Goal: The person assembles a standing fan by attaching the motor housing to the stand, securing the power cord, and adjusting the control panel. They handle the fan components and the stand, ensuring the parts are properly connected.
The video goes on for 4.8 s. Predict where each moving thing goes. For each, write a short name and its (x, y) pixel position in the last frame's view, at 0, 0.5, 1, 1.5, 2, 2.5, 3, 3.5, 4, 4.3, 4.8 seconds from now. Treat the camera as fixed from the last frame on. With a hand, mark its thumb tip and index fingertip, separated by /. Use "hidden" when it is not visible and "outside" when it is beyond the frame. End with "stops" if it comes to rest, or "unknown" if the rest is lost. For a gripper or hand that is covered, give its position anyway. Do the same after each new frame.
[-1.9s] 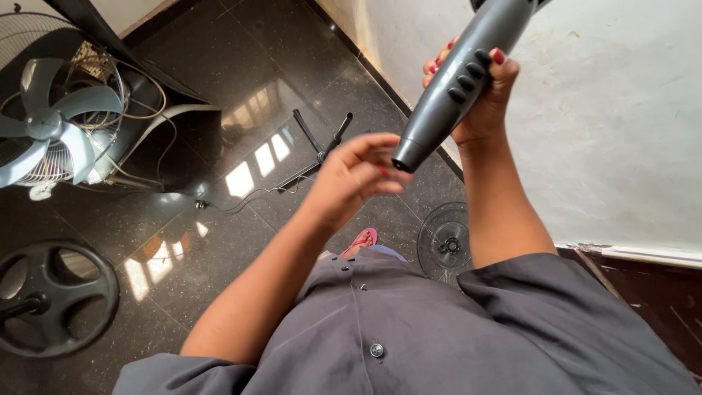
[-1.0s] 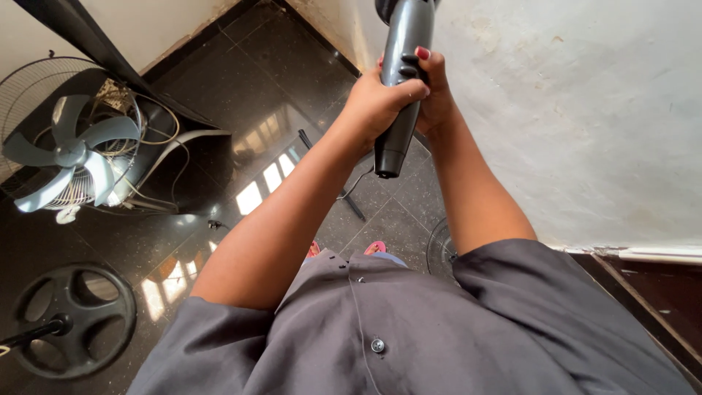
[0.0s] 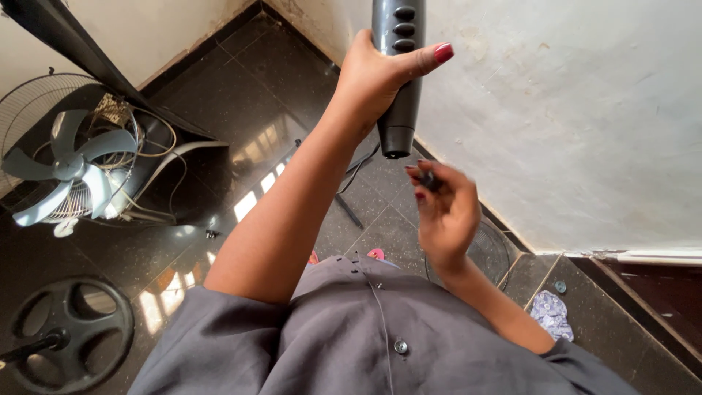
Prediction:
grey fan motor housing with control buttons: (399, 33) (386, 38) (388, 44) (390, 41) (390, 39) (390, 40) (386, 35) (380, 20) (385, 19) stops
small black screw knob: (429, 179) (395, 183) (397, 178) (398, 172) (400, 173) (398, 169) (423, 163) (388, 154) stops
black power cord with plug: (356, 172) (359, 162) (362, 162) (364, 158) (364, 157) (364, 158) (360, 164) (358, 171) (358, 167) stops
left hand: (444, 57)/(403, 50) (434, 65)/(395, 56) (429, 72)/(396, 65) (428, 71)/(403, 68) (426, 69)/(396, 58) (427, 73)/(402, 64) (420, 64)/(397, 57) (411, 52)/(394, 49) (416, 50)/(400, 47) (417, 50)/(399, 46) (420, 45)/(405, 44)
right hand: (419, 192)/(433, 174) (380, 191)/(401, 186) (382, 184)/(404, 180) (385, 178)/(407, 174) (385, 181)/(408, 176) (384, 175)/(405, 172) (420, 175)/(429, 160) (401, 159)/(396, 141) (400, 153)/(394, 134) (401, 150)/(395, 131) (411, 143)/(391, 134)

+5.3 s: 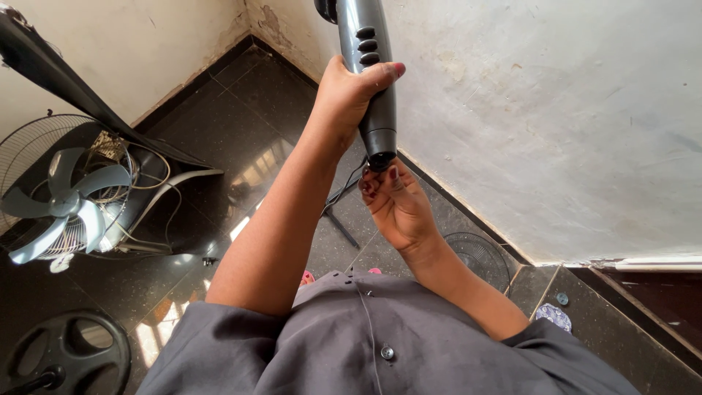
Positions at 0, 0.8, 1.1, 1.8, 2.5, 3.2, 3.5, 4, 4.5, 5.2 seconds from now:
grey fan motor housing with control buttons: (365, 44) (368, 43) (368, 46) (366, 44) (366, 43) (365, 41) (361, 45) (354, 46) (347, 44) (346, 46)
black power cord with plug: (348, 182) (347, 182) (348, 182) (343, 184) (337, 190) (339, 185) (338, 186) (339, 186) (332, 187) (333, 187)
left hand: (399, 72)/(385, 69) (404, 71)/(386, 72) (403, 74)/(386, 73) (401, 73)/(386, 75) (401, 71)/(386, 73) (400, 71)/(382, 71) (397, 73)/(379, 72) (390, 73)/(375, 74) (383, 69)/(370, 71) (382, 72)/(367, 75)
right hand: (395, 169)/(377, 161) (402, 160)/(379, 158) (393, 170)/(378, 162) (389, 172)/(388, 149) (400, 156)/(366, 157) (405, 153)/(367, 164) (395, 152)/(369, 157) (390, 168)/(371, 156) (386, 162)/(360, 152) (392, 158)/(356, 149)

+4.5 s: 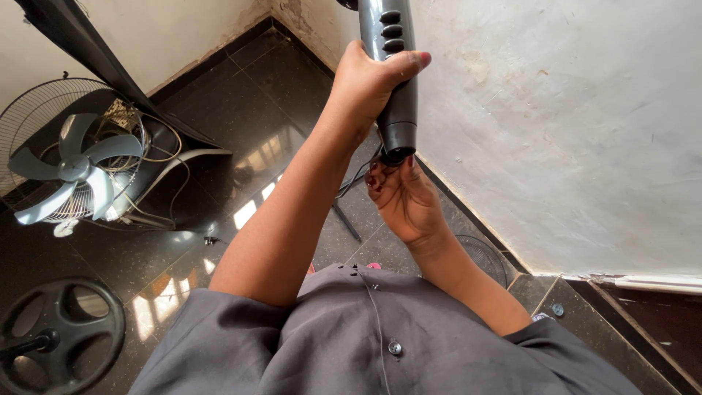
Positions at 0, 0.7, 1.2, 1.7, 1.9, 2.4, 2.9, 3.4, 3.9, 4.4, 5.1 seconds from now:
grey fan motor housing with control buttons: (388, 33) (387, 35) (389, 36) (387, 35) (384, 35) (383, 37) (377, 38) (364, 46) (353, 47) stops
small black screw knob: (393, 161) (393, 163) (395, 164) (390, 160) (389, 159) (385, 159) (385, 161) (378, 165) (373, 166) stops
black power cord with plug: (354, 179) (355, 179) (354, 184) (351, 184) (352, 182) (354, 179) (354, 177) (348, 183) (344, 178) (340, 183) (343, 176)
left hand: (423, 63)/(407, 64) (422, 66)/(403, 67) (423, 66)/(408, 68) (420, 64)/(406, 66) (419, 64)/(405, 65) (417, 64)/(401, 67) (413, 65)/(397, 68) (398, 72)/(387, 76) (389, 73)/(377, 78) stops
right hand: (411, 158)/(385, 146) (417, 155)/(381, 142) (427, 144)/(376, 154) (411, 155)/(379, 140) (405, 161)/(386, 135) (400, 162)/(392, 134) (404, 161)/(392, 136) (394, 171)/(389, 145) (376, 176)/(382, 143) (391, 159)/(374, 143) (387, 164)/(358, 154)

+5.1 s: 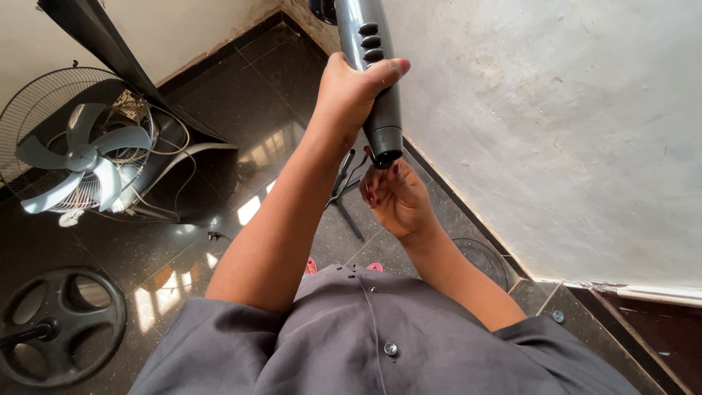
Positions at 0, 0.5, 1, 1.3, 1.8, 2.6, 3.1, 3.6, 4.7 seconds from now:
grey fan motor housing with control buttons: (365, 41) (369, 43) (372, 44) (375, 45) (372, 51) (410, 76) (449, 88) (500, 88) (539, 115)
small black screw knob: (382, 165) (384, 167) (384, 169) (385, 171) (385, 173) (404, 190) hidden hidden hidden
black power cord with plug: (352, 173) (346, 187) (353, 176) (346, 189) (357, 177) (377, 188) (398, 195) (334, 209) (382, 205)
left hand: (402, 69)/(389, 73) (406, 72)/(390, 76) (408, 73)/(392, 77) (412, 76)/(394, 79) (409, 81)/(393, 82) (439, 107)/(422, 104) (474, 122)/(453, 120) (531, 120)/(506, 120) (565, 146)/(540, 143)
right hand: (397, 163)/(367, 151) (413, 152)/(360, 159) (394, 172)/(384, 157) (407, 162)/(368, 168) (406, 167)/(385, 164) (429, 181)/(405, 179) (450, 188)/(419, 208) (493, 197)/(473, 183) (519, 198)/(493, 218)

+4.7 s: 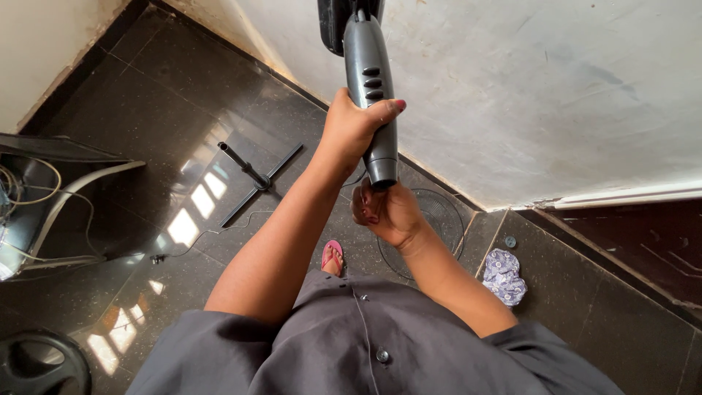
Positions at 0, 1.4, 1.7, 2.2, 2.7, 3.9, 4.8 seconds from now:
grey fan motor housing with control buttons: (367, 77) (398, 106) (401, 115) (384, 125) (395, 131) (382, 142) (364, 183)
small black screw knob: hidden (386, 215) (385, 228) (373, 208) (346, 190) (314, 196) (340, 216)
black power cord with plug: (225, 227) (234, 235) (230, 236) (219, 238) (227, 227) hidden (248, 240)
left hand: (401, 105)/(384, 106) (407, 136)/(412, 139) (412, 145)/(416, 148) (376, 122)/(397, 143) (317, 194)/(342, 191) (313, 216)/(319, 218) (331, 234)/(337, 233)
right hand: (388, 169)/(369, 197) (416, 121)/(385, 125) (438, 99)/(390, 98) (401, 104)/(376, 114) (415, 109)/(398, 116) (374, 157)/(389, 149) (355, 196)/(365, 189)

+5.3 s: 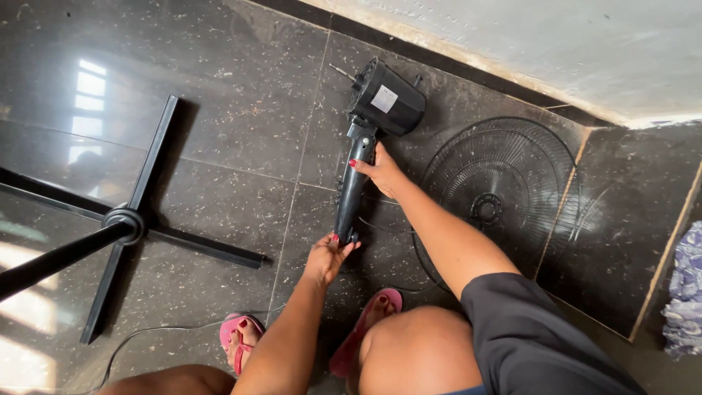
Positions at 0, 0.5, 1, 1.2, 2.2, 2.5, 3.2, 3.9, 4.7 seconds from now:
grey fan motor housing with control buttons: (365, 134) (360, 137) (358, 148) (357, 139) stops
black power cord with plug: (175, 327) (175, 327) (307, 273) (284, 310) (359, 274) (368, 213) (358, 148) (301, 166) (307, 160)
left hand: (336, 236)/(346, 232) (342, 237)/(345, 225) (315, 272)/(308, 269) (283, 332)/(271, 307) (295, 276)/(310, 307) (293, 291)/(298, 296) (291, 114)/(293, 134) (278, 169)/(280, 179) (376, 218)/(356, 180)
right hand: (351, 163)/(360, 141) (351, 161)/(358, 140) (349, 179)/(367, 147) (334, 227)/(327, 207) (440, 237)/(439, 235) (493, 150)/(488, 143) (415, 140)/(417, 131) (357, 154)/(353, 116) (358, 132)/(352, 138)

